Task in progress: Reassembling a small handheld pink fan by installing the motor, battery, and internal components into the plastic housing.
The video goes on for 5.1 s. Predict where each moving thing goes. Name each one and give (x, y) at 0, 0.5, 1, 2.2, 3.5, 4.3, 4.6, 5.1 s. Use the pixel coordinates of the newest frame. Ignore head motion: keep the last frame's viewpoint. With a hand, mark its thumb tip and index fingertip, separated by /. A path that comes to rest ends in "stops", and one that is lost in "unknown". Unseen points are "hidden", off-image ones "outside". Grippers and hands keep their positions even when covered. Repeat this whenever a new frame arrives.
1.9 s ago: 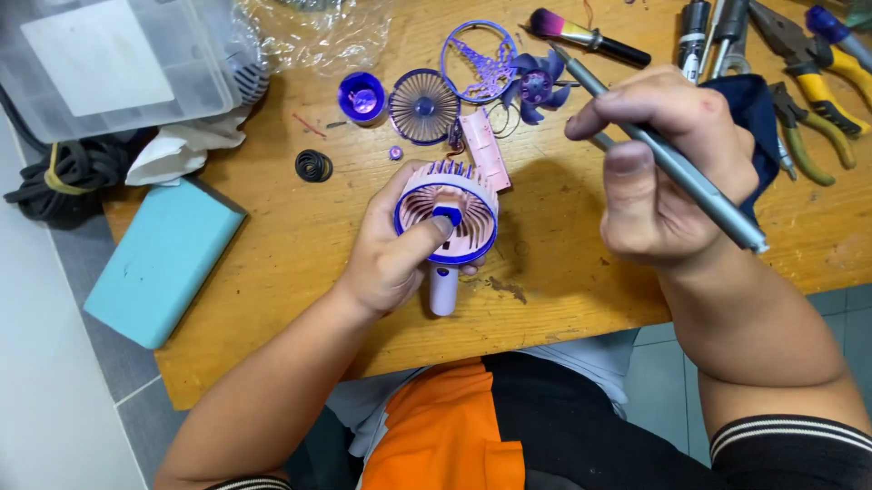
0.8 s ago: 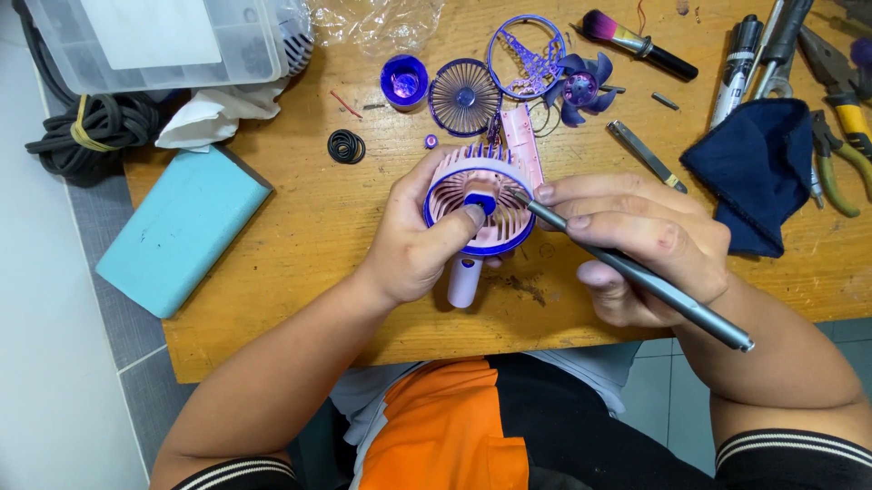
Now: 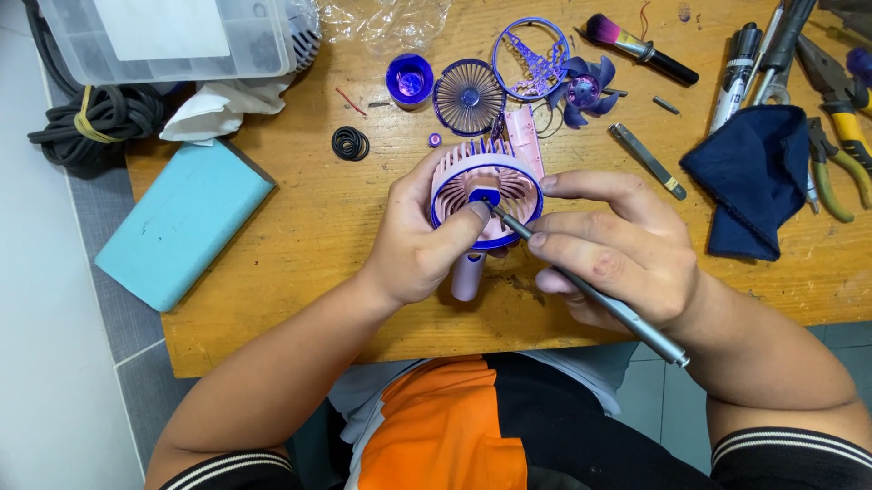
pink fan housing with purple rim: (485, 206) (484, 207) (486, 209) (481, 206) (500, 218) (562, 185) (560, 177) (595, 188)
gray precision screwdriver: (590, 289) (588, 291) (583, 287) (590, 295) (599, 304) (665, 148) (635, 146) (648, 162)
small DC motor: hidden hidden hidden hidden hidden (404, 128) (409, 137) (412, 146)
left hand: (482, 204)/(492, 168) (487, 205)/(492, 168) (493, 209)/(499, 167) (492, 209)/(491, 150) (503, 218)/(503, 168) (408, 137)/(428, 84) (414, 154)/(410, 126) (411, 158)/(403, 142)
right hand: (540, 282)/(536, 244) (541, 280)/(538, 246) (534, 274)/(530, 243) (548, 282)/(545, 251) (551, 285)/(547, 246) (560, 220)/(656, 120) (562, 221)/(612, 126) (601, 235)/(627, 155)

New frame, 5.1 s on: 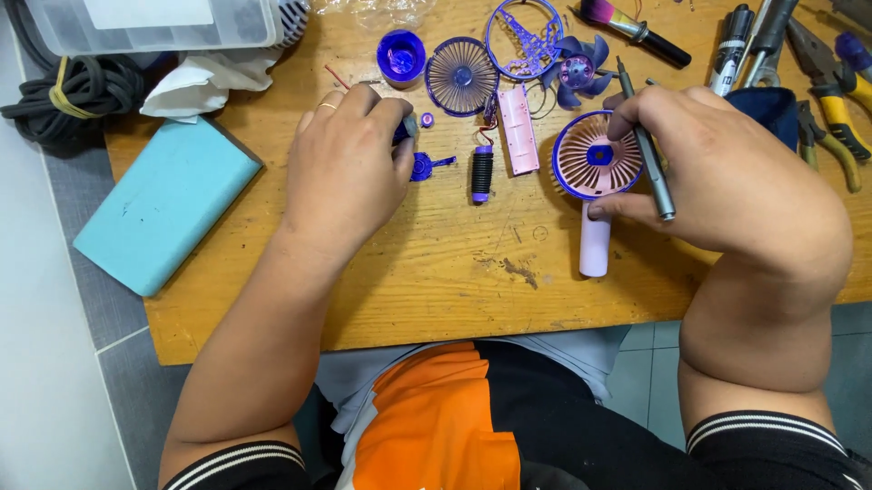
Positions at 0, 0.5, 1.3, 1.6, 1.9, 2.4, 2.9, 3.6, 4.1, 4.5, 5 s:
pink fan housing with purple rim: (597, 162) (597, 150) (613, 124) stops
gray precision screwdriver: (646, 143) (642, 133) (524, 232) (523, 215) (522, 190) stops
purple battery with black rings and wired circuit board: (481, 173) (482, 175) (457, 113) (402, 76) (457, 139) (449, 157) (477, 193) (496, 197) (498, 218) (499, 235) (511, 251)
left hand: (407, 141)/(398, 125) (516, 206)/(473, 174) (453, 137)/(444, 94) (393, 100)/(391, 64) (464, 150)/(462, 109) (450, 140)/(487, 131) (480, 169)/(502, 198) (498, 206)/(523, 188) (501, 224)/(526, 210) (502, 242)/(526, 239) (511, 252)/(520, 272)
right hand: (597, 220)/(623, 139) (583, 164)/(612, 116) (540, 235)/(529, 231) (527, 231)/(527, 219) (513, 216)/(522, 210) (517, 183)/(524, 162) (517, 197)/(517, 154) (515, 210)/(507, 179) (512, 242)/(524, 204) (512, 264)/(526, 233) (515, 284)/(546, 257)

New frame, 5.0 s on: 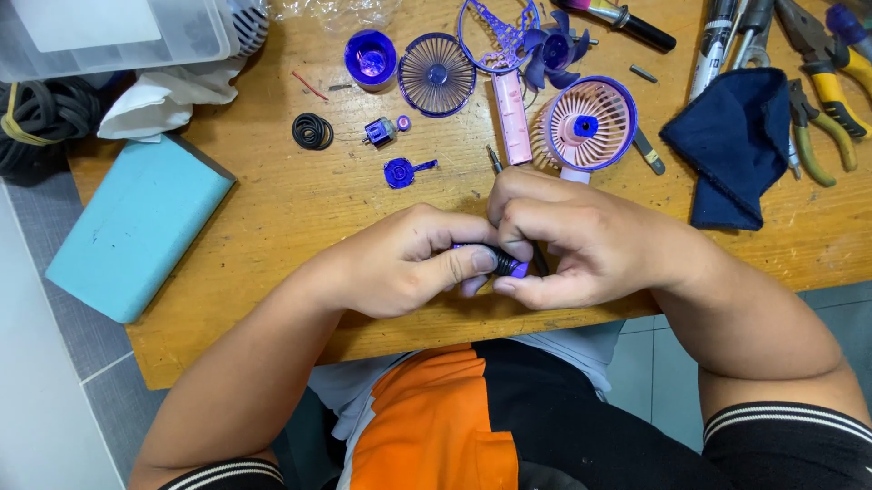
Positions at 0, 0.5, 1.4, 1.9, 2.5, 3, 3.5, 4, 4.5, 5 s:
purple battery with black rings and wired circuit board: (493, 259) (489, 231) (474, 222) (472, 231) (454, 170) (422, 126) (449, 139) (482, 205) (495, 231) (496, 230)
small black rubber ring: hidden hidden hidden hidden (494, 204) (476, 196) (474, 197) hidden hidden hidden
left hand: (492, 260)/(505, 278) (497, 238)/(522, 233) (501, 234)/(515, 228) (498, 245)/(503, 252) (463, 165)/(484, 172) (411, 126)/(443, 102) (444, 147)/(463, 126) (475, 204)/(502, 200) (491, 229)/(510, 236) (492, 228)/(511, 235)
right hand: (499, 293)/(529, 263) (495, 257)/(525, 235) (487, 261)/(511, 231) (506, 265)/(514, 251) (493, 211)/(511, 200) (476, 203)/(491, 178) (511, 147)/(515, 116) (496, 237)/(510, 198) (495, 261)/(528, 236) (493, 259)/(537, 237)

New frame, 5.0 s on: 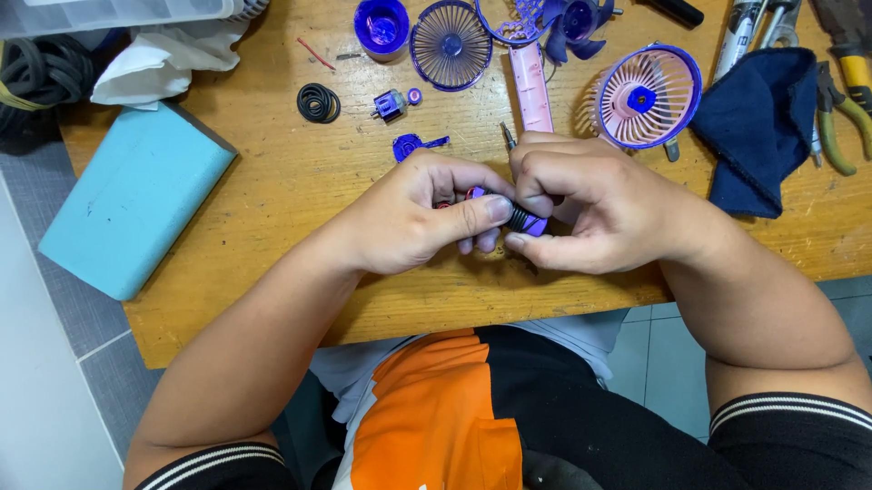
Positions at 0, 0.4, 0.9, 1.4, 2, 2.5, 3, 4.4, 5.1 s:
purple battery with black rings and wired circuit board: (510, 212) (516, 208) (495, 161) (490, 150) (492, 152) (490, 152) (424, 77) (435, 87) (419, 77)
small black rubber ring: hidden (535, 218) (519, 162) (518, 149) (523, 150) (528, 151) (485, 178) stops
left hand: (506, 209)/(524, 218) (507, 203)/(524, 214) (483, 157)/(511, 156) (480, 144)/(507, 155) (479, 147)/(506, 160) (478, 146)/(510, 142) (401, 73)/(436, 66) (418, 83)/(453, 69) (398, 73)/(431, 54)
right hand: (506, 242)/(553, 220) (506, 232)/(554, 214) (505, 193)/(517, 133) (511, 158)/(512, 129) (518, 154)/(514, 132) (534, 138)/(512, 126) (487, 174)/(486, 167) (482, 166)/(467, 150) (494, 173)/(482, 143)

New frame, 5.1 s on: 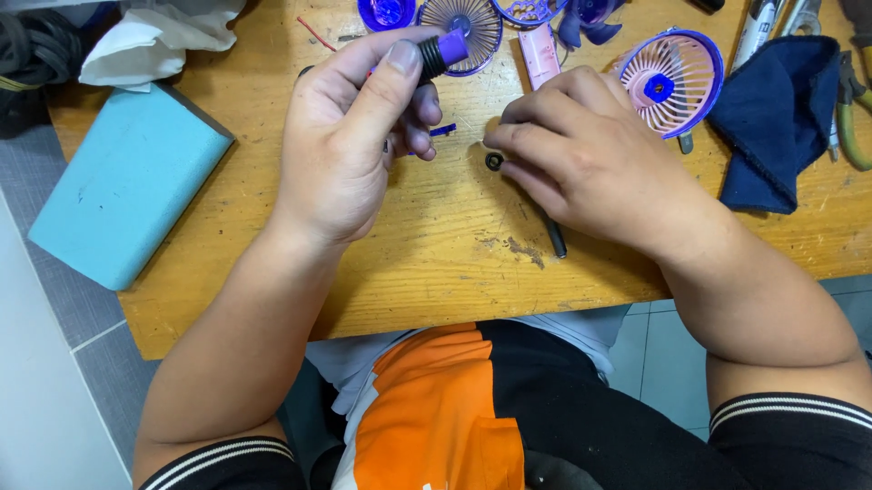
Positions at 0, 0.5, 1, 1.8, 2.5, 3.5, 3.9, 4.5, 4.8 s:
purple battery with black rings and wired circuit board: (426, 60) (436, 68) (445, 75) (504, 156) (509, 194) (507, 159) (509, 157) (502, 143) (495, 138)
small black rubber ring: (493, 161) (489, 159) (499, 135) stops
left hand: (405, 55)/(440, 35) (419, 61)/(452, 42) (424, 69)/(457, 50) (490, 152)/(512, 147) (501, 183)/(512, 201) (503, 155)/(522, 138) (503, 153)/(524, 131) (499, 149)/(517, 118) (488, 137)/(506, 109)
right hand: (501, 163)/(490, 131) (496, 160)/(497, 147) (539, 97)/(514, 82) (506, 182)/(531, 144) (501, 223)/(541, 193) (515, 185)/(548, 148) (517, 188)/(537, 144) (524, 169)/(526, 119) (537, 157)/(525, 120)

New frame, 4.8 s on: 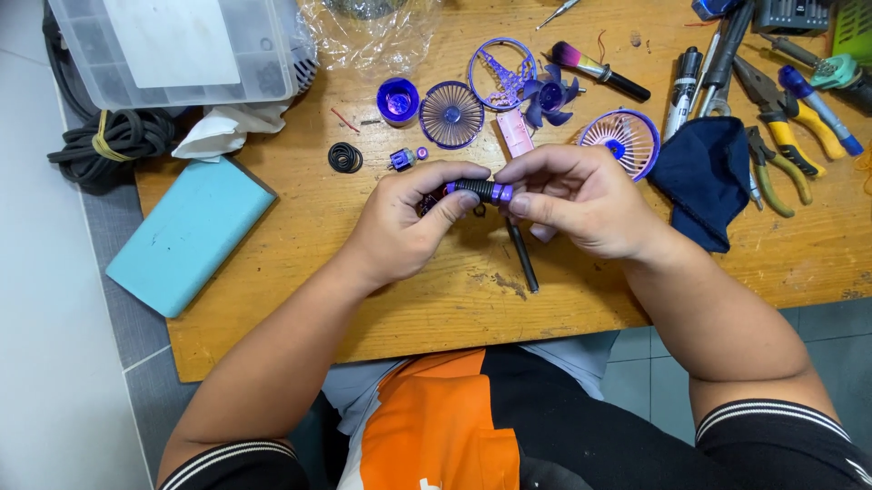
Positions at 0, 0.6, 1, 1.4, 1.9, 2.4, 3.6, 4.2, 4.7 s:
purple battery with black rings and wired circuit board: (480, 191) (490, 206) (483, 197) (480, 195) (442, 138) (448, 143) (494, 214) (491, 200) (494, 200)
small black rubber ring: hidden (517, 209) (508, 204) (512, 200) (487, 180) (476, 172) (480, 169) hidden hidden
left hand: (473, 190)/(486, 170) (486, 207)/(503, 187) (479, 200)/(495, 180) (477, 198)/(493, 176) (434, 146)/(444, 116) (446, 156)/(449, 127) (481, 212)/(497, 199) (479, 200)/(493, 183) (482, 196)/(495, 171)
right hand: (513, 205)/(502, 178) (519, 222)/(518, 197) (511, 212)/(507, 191) (511, 206)/(512, 188) (491, 180)/(495, 176) (477, 172)/(478, 165) (489, 233)/(514, 216) (495, 223)/(512, 191) (500, 221)/(519, 191)

